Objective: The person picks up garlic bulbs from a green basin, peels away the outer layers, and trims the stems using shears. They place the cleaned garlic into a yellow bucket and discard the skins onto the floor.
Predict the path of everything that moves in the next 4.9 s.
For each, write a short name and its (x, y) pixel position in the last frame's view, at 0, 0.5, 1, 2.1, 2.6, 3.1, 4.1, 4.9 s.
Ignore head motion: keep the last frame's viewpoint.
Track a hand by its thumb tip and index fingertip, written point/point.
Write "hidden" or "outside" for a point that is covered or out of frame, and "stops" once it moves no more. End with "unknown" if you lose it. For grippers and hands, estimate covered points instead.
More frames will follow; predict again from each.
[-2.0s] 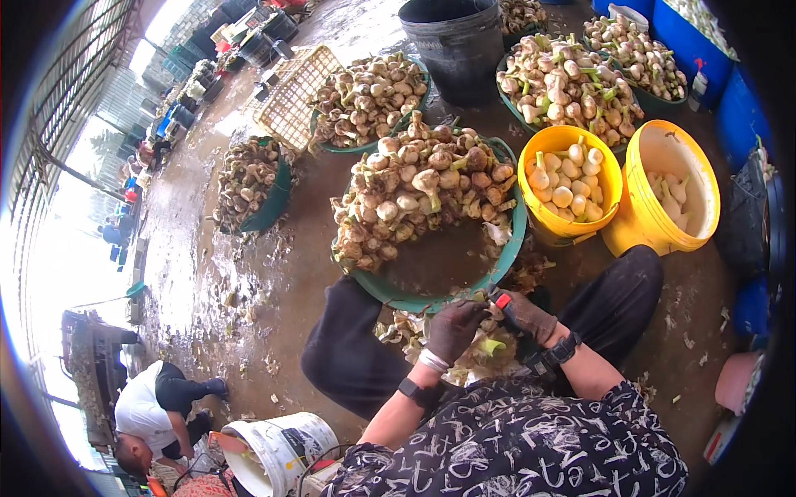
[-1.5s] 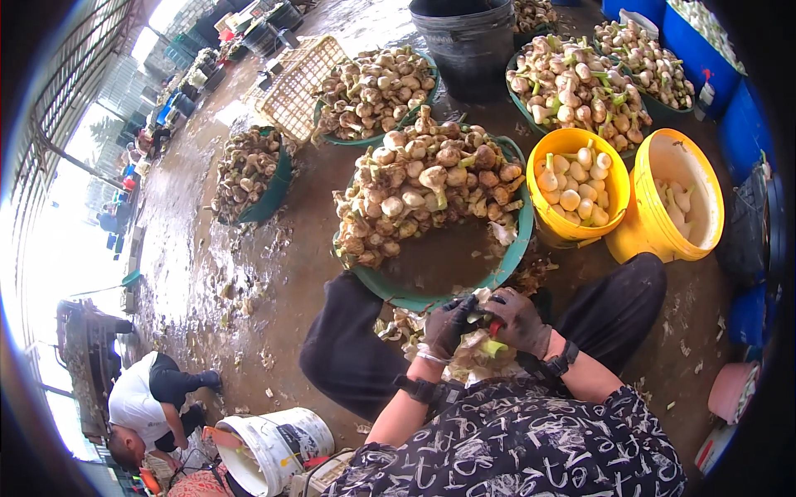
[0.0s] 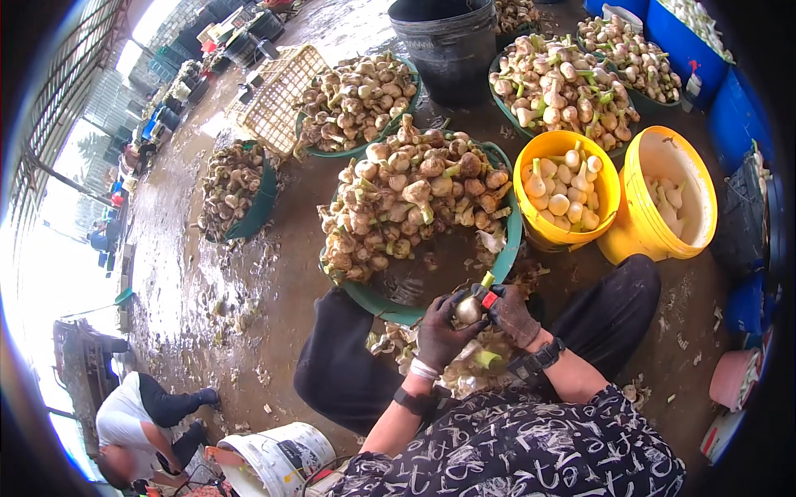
red-handled cutter: (488, 298) (503, 301) (495, 307) (521, 288) (522, 281) (517, 285) (507, 292) (515, 296)
garlic bulb: (468, 309) (471, 302) (470, 310) (497, 292) (497, 287) (573, 232) (596, 202) (596, 202)
left hand: (480, 320)/(464, 289) (488, 319)/(466, 297) (480, 320)/(481, 308) (450, 360)/(453, 357) (461, 293)/(453, 287) (442, 288)/(428, 272) (479, 271)/(464, 260) (489, 304)/(487, 295)
right hand: (479, 287)/(477, 295) (492, 296)/(486, 294) (488, 298)/(479, 306) (510, 275)/(500, 283) (514, 270)/(502, 275) (576, 224)/(547, 224) (501, 276)/(493, 292) (509, 283)/(500, 292)

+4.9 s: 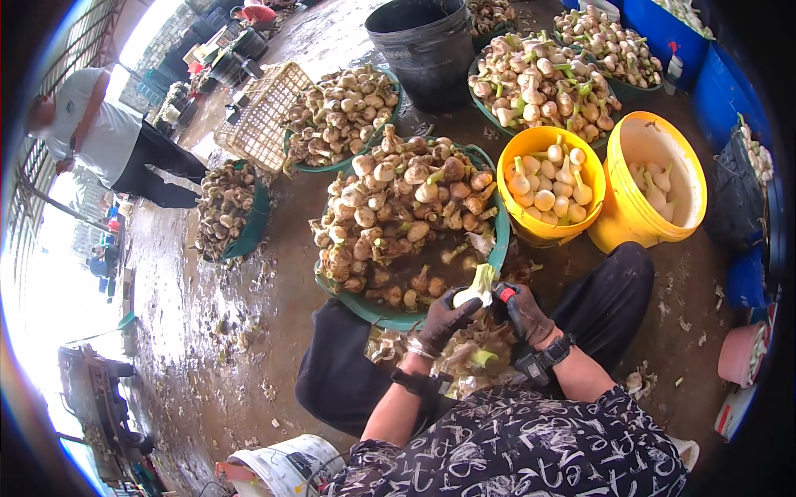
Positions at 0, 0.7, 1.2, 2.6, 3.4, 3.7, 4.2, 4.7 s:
red-handled cutter: (505, 293) (491, 305) (485, 316) (494, 293) (497, 302) (493, 320) (504, 288) (491, 298)
garlic bulb: (474, 294) (467, 314) (446, 315) hidden hidden hidden hidden hidden
garlic bulb: hidden hidden hidden (480, 296) (479, 309) (470, 311) (484, 298) (478, 315)
left hand: (479, 303)/(477, 296) (463, 312)/(464, 305) (435, 303)/(447, 306) (487, 302)/(474, 284) (481, 317)/(473, 302) (462, 325)/(457, 304) (444, 336)/(453, 327) (462, 313)/(461, 305)
right hand: (497, 282)/(489, 292) (482, 297)/(472, 288) (474, 310)/(474, 305) (483, 284)/(481, 287) (488, 302)/(478, 306) (479, 316)/(469, 298) (496, 283)/(482, 288) (487, 287)/(478, 289)

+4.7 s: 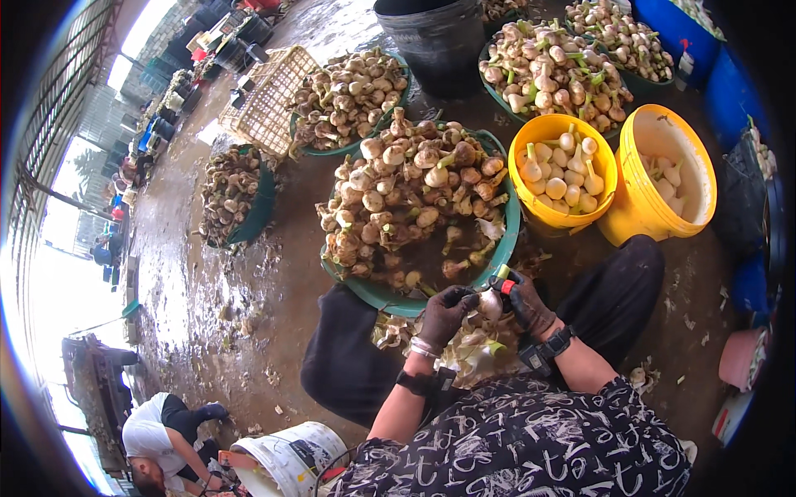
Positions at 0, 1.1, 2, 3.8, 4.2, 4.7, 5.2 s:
red-handled cutter: (505, 286) hidden (508, 292) (532, 280) (521, 282) (522, 290) (516, 293)
garlic bulb: (490, 302) (609, 167) (597, 192) stops
garlic bulb: hidden hidden (490, 291) (512, 277) (496, 283) (496, 289) (495, 291)
left hand: (475, 300)/(474, 291) (475, 270)/(470, 264) (506, 300)/(490, 280) (413, 326)/(424, 320) (498, 297)/(486, 285) (459, 294)/(454, 293) (489, 305)/(482, 293)
right hand: (501, 274)/(491, 276) (625, 212)/(584, 195) (499, 280)/(493, 278) (525, 268)/(512, 278) (517, 269)/(500, 282) (517, 272)/(499, 288) (512, 278)/(498, 294)

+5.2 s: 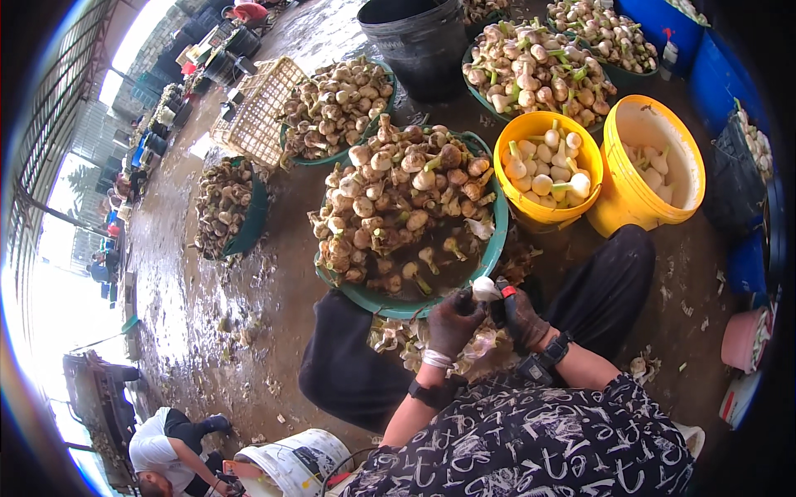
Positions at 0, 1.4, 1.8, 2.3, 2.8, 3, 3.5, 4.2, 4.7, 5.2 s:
red-handled cutter: (505, 290) (508, 295) (501, 303) (549, 232) (601, 179) (616, 163) (495, 280) (489, 302) (498, 293) (484, 325)
garlic bulb: (580, 184) (580, 184) (580, 184) (580, 184) (576, 184) (611, 169) hidden hidden hidden hidden
garlic bulb: (485, 290) (482, 295) (477, 305) (521, 220) (546, 161) stops
garlic bulb: hidden hidden hidden hidden hidden hidden (461, 284) (467, 313) (464, 309) (459, 300)
left hand: (479, 303)/(472, 292) (463, 295)/(458, 289) (466, 296)/(468, 292) (476, 312)/(467, 304) (423, 275)/(407, 263) (426, 276)/(426, 258) (473, 288)/(471, 276) (481, 315)/(472, 301) (478, 299)/(462, 279) (456, 299)/(462, 299)
right hand: (500, 276)/(488, 292) (501, 279)/(490, 295) (491, 292)/(481, 303) (539, 220)/(541, 218) (577, 186)/(574, 179) (614, 153)/(612, 145) (492, 275)/(494, 275) (479, 296)/(483, 302) (488, 288)/(481, 288) (481, 317)/(470, 293)

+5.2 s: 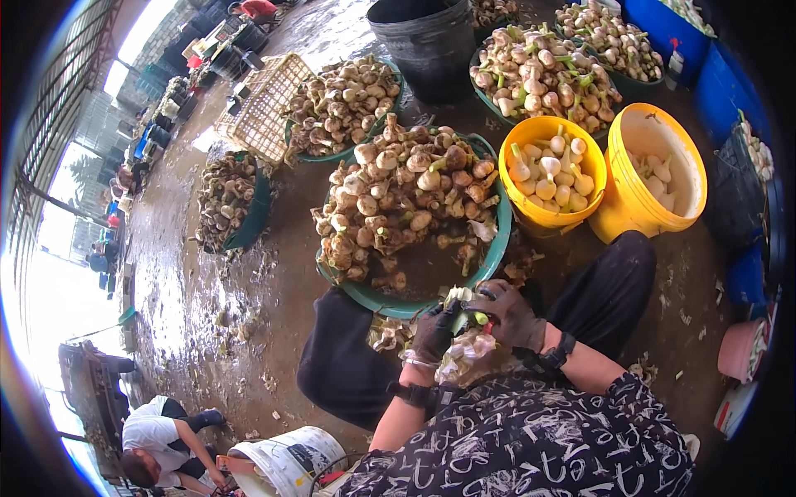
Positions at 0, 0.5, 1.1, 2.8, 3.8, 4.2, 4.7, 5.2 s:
red-handled cutter: (485, 327) (523, 272) (520, 260) (499, 312) (515, 281) (507, 288) (493, 297) (509, 285)
garlic bulb: (460, 302) (502, 280) (656, 164) hidden hidden hidden hidden hidden
garlic bulb: hidden hidden hidden (473, 303) (497, 298) (508, 308) (509, 311) (511, 316)
left hand: (458, 301)/(463, 301) (389, 352)/(404, 343) (474, 260)/(461, 265) (464, 313)/(466, 302) (459, 285)/(443, 270) (473, 270)/(465, 260) (488, 305)/(477, 283) (488, 299)/(471, 269)
right hand: (482, 319)/(471, 295) (518, 262)/(504, 266) (516, 247)/(506, 252) (486, 311)/(477, 290) (509, 274)/(497, 279) (500, 282)/(499, 288) (487, 289)/(489, 289) (504, 298)/(492, 289)

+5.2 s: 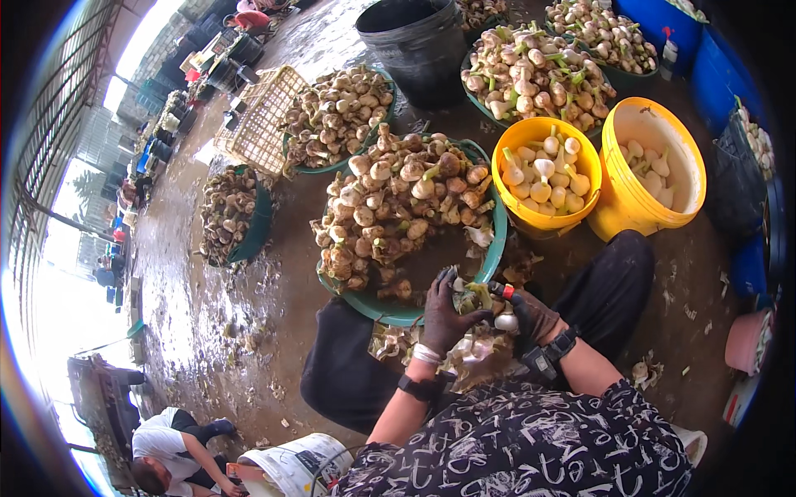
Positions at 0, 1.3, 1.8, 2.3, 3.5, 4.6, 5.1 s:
red-handled cutter: (504, 291) (506, 291) (490, 309) (495, 301) (507, 291) (518, 274) (519, 273)
garlic bulb: (506, 322) (502, 317) (498, 318) (494, 318) (498, 318) (506, 302) (497, 298)
garlic bulb: (470, 297) (487, 302) (477, 312) (477, 301) (483, 299) (493, 282) (571, 182)
left hand: (483, 306)/(465, 276) (465, 327)/(457, 320) (478, 322)/(472, 312) (471, 308)/(471, 313) (459, 311)/(454, 307) (433, 304)/(426, 302) (410, 277)/(413, 277)
right hand: (499, 304)/(487, 295) (494, 296)/(491, 287) (486, 304)/(483, 296) (490, 293)/(489, 289) (492, 305)/(493, 293) (519, 264)/(505, 272) (515, 259)/(492, 276)

